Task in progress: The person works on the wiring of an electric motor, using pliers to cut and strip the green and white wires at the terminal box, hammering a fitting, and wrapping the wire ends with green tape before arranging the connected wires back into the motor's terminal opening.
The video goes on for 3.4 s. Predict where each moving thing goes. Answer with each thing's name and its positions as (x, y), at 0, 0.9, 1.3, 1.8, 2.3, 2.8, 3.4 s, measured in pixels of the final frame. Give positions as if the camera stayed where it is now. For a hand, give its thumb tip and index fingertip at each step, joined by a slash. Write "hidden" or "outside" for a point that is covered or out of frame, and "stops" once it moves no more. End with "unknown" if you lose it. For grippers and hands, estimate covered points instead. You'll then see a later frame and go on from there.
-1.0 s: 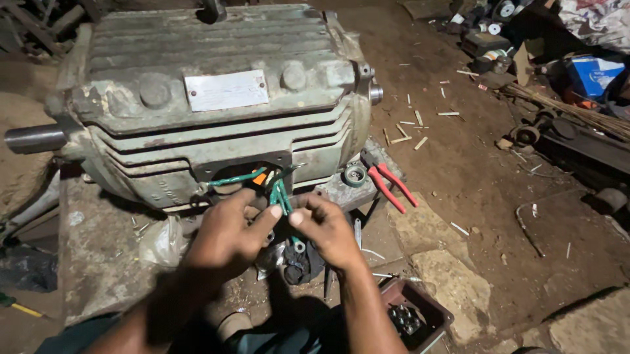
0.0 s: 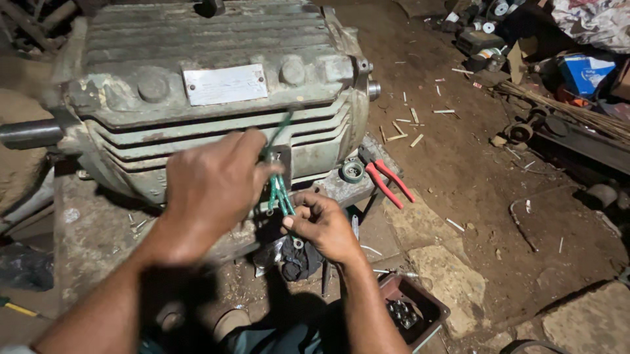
bundle of green motor wires: (281, 195) (287, 197) (290, 204) (290, 204) (289, 199) stops
dark green wire lead: (278, 131) (293, 157) stops
left hand: (276, 168)/(254, 158) (266, 209)/(245, 195) (279, 196)/(287, 207) (287, 201)/(297, 209) (283, 200)/(293, 209) (299, 232)/(300, 231) (318, 293)/(321, 241)
right hand: (285, 223)/(286, 210) (295, 222)/(297, 207) (311, 201)/(305, 197) (314, 204)/(307, 202) (305, 223)/(306, 215) (314, 208)/(311, 201) (340, 206)/(321, 205)

